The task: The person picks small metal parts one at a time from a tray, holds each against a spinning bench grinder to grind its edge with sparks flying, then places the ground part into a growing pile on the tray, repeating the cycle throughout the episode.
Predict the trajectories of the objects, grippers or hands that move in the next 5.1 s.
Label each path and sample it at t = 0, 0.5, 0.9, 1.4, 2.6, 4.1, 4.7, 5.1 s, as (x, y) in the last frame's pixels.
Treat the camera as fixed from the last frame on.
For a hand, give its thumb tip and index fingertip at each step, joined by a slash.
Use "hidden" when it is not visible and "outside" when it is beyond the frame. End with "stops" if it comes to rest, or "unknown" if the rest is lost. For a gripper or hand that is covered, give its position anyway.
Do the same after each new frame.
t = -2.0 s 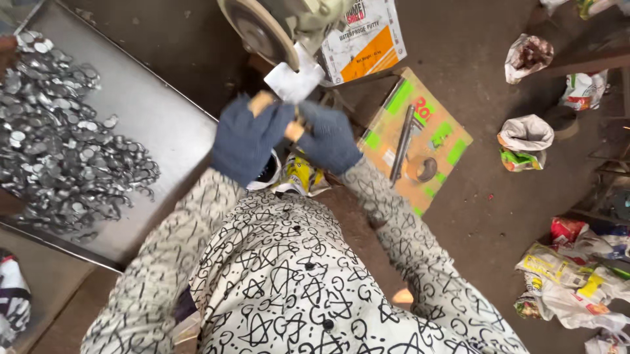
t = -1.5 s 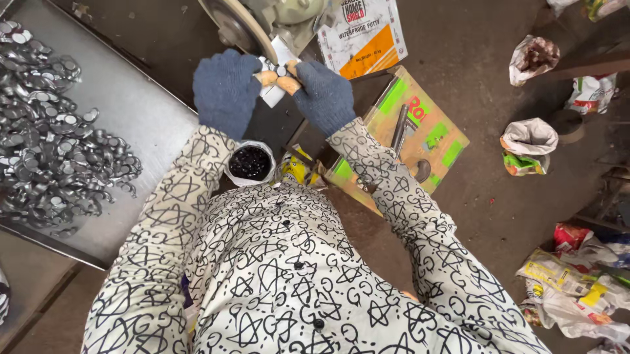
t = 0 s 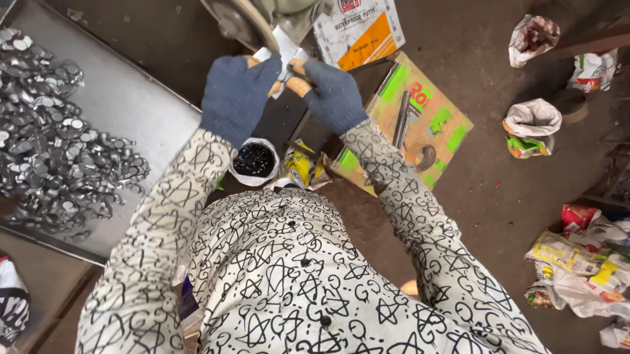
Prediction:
small metal part: (285, 75) (282, 60) (286, 54) hidden hidden hidden hidden hidden
small metal part: hidden hidden hidden hidden hidden (249, 114) (285, 68) (281, 58)
left hand: (274, 81)/(278, 55) (270, 63)/(260, 56) (285, 76)/(277, 73) (161, 158)/(132, 128) (260, 90)/(256, 68) (227, 122)/(233, 103) (272, 76)/(269, 62) (270, 71)/(266, 55)
right hand: (288, 84)/(292, 65) (281, 72)/(293, 55) (297, 63)/(301, 45) (296, 139)/(283, 143) (280, 104)/(286, 87) (255, 129)/(257, 108) (288, 83)/(293, 59) (289, 73)/(297, 52)

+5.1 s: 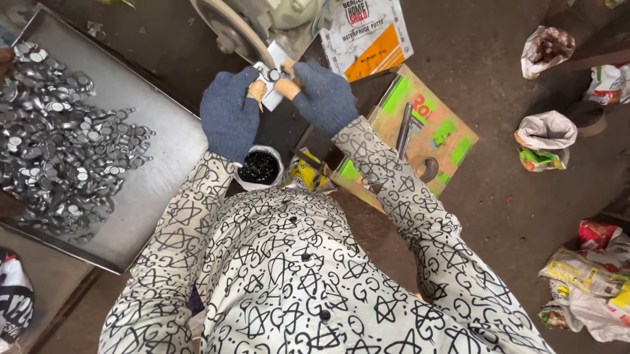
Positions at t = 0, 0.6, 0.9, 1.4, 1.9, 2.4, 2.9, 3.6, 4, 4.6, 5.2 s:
small metal part: (272, 75) (277, 72) (307, 66) hidden hidden hidden hidden hidden hidden hidden hidden
small metal part: hidden hidden hidden hidden (264, 101) (274, 77) (279, 158) hidden hidden hidden hidden
small metal part: hidden hidden hidden hidden hidden hidden hidden (253, 119) (276, 77) (293, 138) hidden
left hand: (260, 87)/(256, 72) (262, 81)/(258, 68) (283, 107)/(275, 91) (151, 110)/(138, 97) (255, 116)/(246, 96) (255, 85)/(253, 73) (226, 124)/(217, 114) (244, 116)/(242, 105) (257, 84)/(253, 75) (250, 134)/(241, 121) (245, 149)/(239, 117)
right hand: (279, 89)/(288, 69) (286, 80)/(285, 66) (304, 81)/(302, 74) (245, 153)/(242, 145) (267, 116)/(277, 103) (277, 87)/(280, 72) (285, 140)/(273, 139) (254, 137)/(260, 115) (274, 87)/(285, 74) (297, 124)/(289, 127) (253, 159)/(246, 133)

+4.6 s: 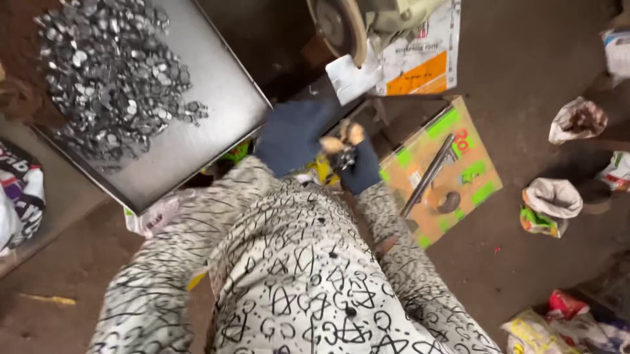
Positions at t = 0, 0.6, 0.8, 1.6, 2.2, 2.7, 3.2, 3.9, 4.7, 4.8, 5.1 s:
small metal part: hidden hidden (334, 100) (359, 75) hidden hidden hidden hidden hidden hidden hidden
small metal part: hidden hidden hidden hidden hidden hidden hidden (196, 157) (344, 139) (343, 138) (337, 134)
left hand: (309, 122)/(304, 106) (301, 135)/(304, 102) (332, 104)/(327, 70) (340, 89)/(340, 80) (206, 105)/(203, 77) (136, 236)/(104, 237) (185, 311)/(178, 317) (200, 160)/(190, 157) (342, 131)/(342, 126) (338, 129)/(338, 124) (330, 122)/(334, 118)
right hand: (355, 126)/(345, 125) (307, 148)/(310, 121) (331, 114)/(343, 98) (363, 87)/(369, 74) (298, 142)/(302, 142) (146, 144)/(119, 136) (156, 134)/(127, 140) (222, 162)/(209, 143) (341, 147)/(350, 126) (341, 148)/(351, 127) (341, 137)/(344, 121)

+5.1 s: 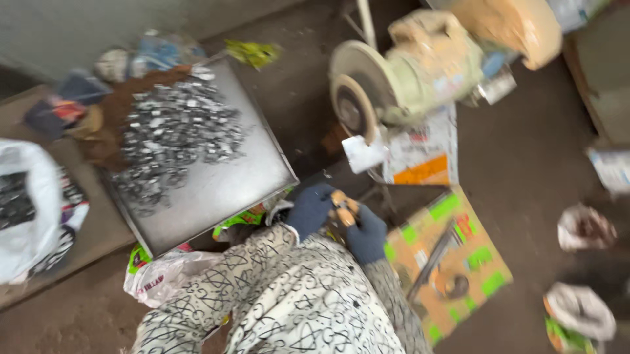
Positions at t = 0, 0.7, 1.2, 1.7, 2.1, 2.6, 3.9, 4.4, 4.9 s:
small metal part: (342, 207) (370, 153) (374, 183) hidden hidden hidden hidden hidden hidden
left hand: (336, 198)/(340, 195) (351, 154)/(351, 147) (351, 179)/(346, 159) (299, 161)/(300, 150) (355, 161)/(355, 147) (358, 159)/(360, 152) (352, 159)/(356, 149) (266, 164)/(267, 144) (328, 181)/(333, 176)
right hand: (345, 209)/(348, 197) (366, 163)/(377, 155) (382, 182)/(374, 180) (320, 197)/(327, 186) (365, 169)/(376, 160) (377, 159)/(378, 147) (372, 160)/(379, 151) (339, 218)/(327, 216) (329, 205)/(339, 185)

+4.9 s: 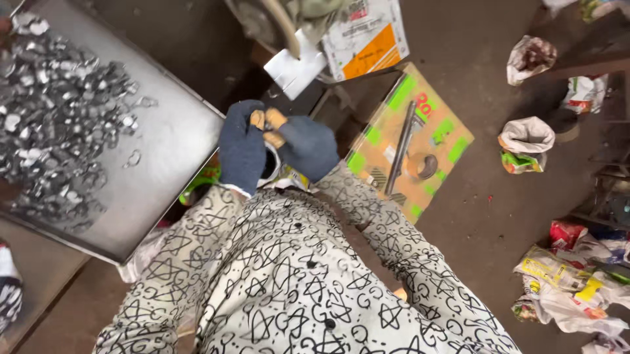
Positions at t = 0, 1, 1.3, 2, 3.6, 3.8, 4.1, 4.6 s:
small metal part: (267, 126) (326, 57) hidden hidden hidden hidden hidden hidden
small metal part: hidden hidden hidden (240, 176) (294, 106) hidden hidden hidden
left hand: (258, 115)/(261, 106) (291, 95)/(286, 78) (186, 104)/(180, 86) (218, 176)/(205, 167) (268, 109)/(261, 86) (147, 88)/(129, 63) (185, 98)/(184, 83) (276, 74)/(263, 67)
right hand: (269, 142)/(270, 117) (317, 73)/(317, 62) (297, 141)/(282, 148) (243, 186)/(235, 168) (305, 101)/(297, 95) (311, 131)/(289, 128) (262, 132)/(259, 116) (283, 83)/(296, 74)

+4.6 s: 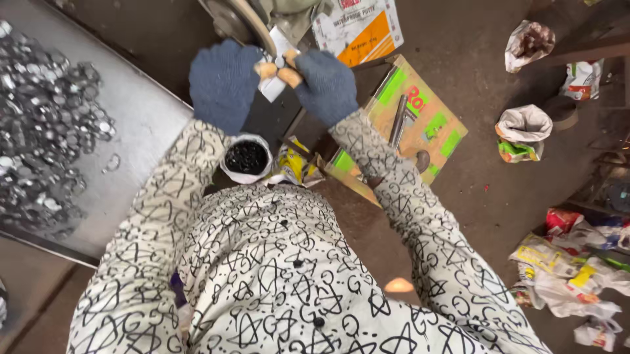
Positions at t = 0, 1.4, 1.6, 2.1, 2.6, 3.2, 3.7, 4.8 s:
small metal part: hidden (270, 67) (278, 61) (306, 92) hidden hidden hidden hidden
small metal part: hidden hidden hidden hidden hidden hidden (259, 143) (272, 141)
left hand: (270, 68)/(255, 61) (257, 77)/(248, 60) (258, 64)/(251, 53) (282, 110)/(275, 83) (116, 80)/(117, 68) (145, 93)/(150, 73) (246, 134)/(247, 119) (230, 120)/(211, 91)
right hand: (278, 78)/(291, 68) (272, 87)/(280, 67) (279, 72)/(288, 57) (309, 85)/(299, 85) (246, 147)/(252, 137) (250, 159)/(249, 146) (262, 154)/(264, 133) (284, 129)/(273, 132)

